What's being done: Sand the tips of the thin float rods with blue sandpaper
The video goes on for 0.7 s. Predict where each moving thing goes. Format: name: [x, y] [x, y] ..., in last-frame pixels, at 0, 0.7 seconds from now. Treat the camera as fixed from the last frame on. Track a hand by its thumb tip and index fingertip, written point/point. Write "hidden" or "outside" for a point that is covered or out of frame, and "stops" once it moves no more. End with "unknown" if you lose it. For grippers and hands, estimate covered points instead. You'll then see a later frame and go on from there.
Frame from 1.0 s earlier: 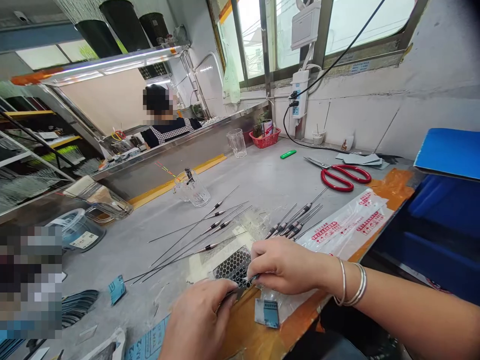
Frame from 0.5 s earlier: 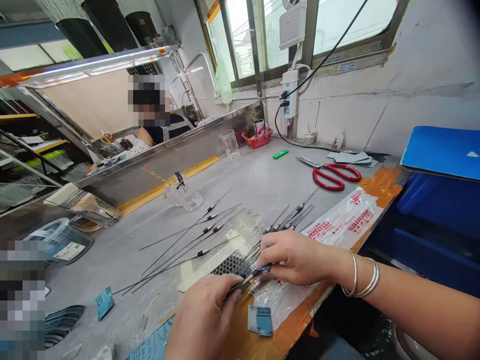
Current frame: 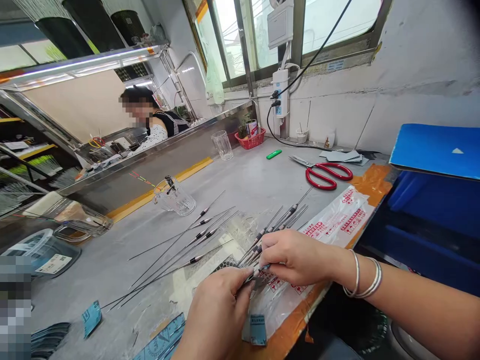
blue sandpaper strip: [253, 274] [242, 285]
left hand: [249, 283]/[258, 286] [235, 292]/[249, 300]

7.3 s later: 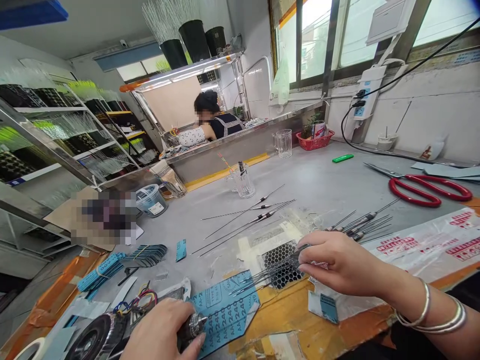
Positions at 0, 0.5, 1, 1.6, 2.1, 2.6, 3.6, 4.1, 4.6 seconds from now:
blue sandpaper strip: [306, 251] [305, 244] [258, 256] [304, 248] [305, 248] [306, 248] [312, 246] stops
small folded blue sandpaper: [323, 306] [323, 306] [313, 299] [354, 239] [343, 234] [335, 238] stops
right hand: [302, 262]/[307, 269] [308, 262]/[306, 261] [320, 310]/[327, 310] [366, 254]/[360, 258] [355, 251]/[353, 255] [348, 252]/[346, 255] [346, 254]/[337, 255] stops

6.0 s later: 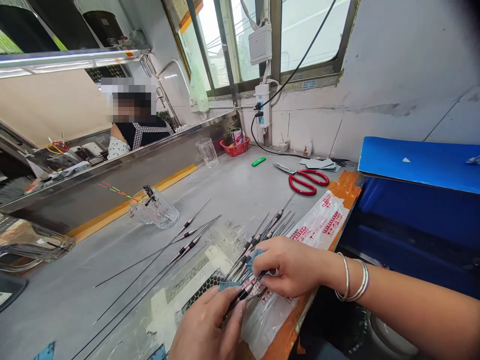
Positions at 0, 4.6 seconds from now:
left hand: [240, 303]/[246, 297] outside
right hand: [265, 278]/[260, 284] outside

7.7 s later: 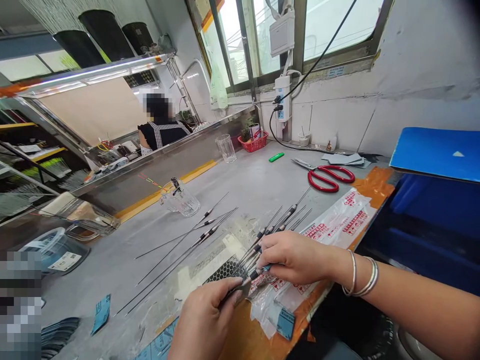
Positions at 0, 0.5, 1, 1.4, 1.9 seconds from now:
blue sandpaper strip: [246, 282] [262, 270] [257, 274] [254, 278] [262, 272]
thin black float rod: [251, 278] [262, 269] [261, 269] [257, 275] [262, 270]
left hand: [238, 291]/[246, 289] [261, 273]/[272, 271] [257, 277]/[267, 272] [245, 287]/[256, 281] [257, 277]/[268, 275]
right hand: [270, 267]/[261, 272] [278, 264]/[271, 267] [276, 264]/[268, 269] [275, 267]/[266, 271] [279, 263]/[272, 269]

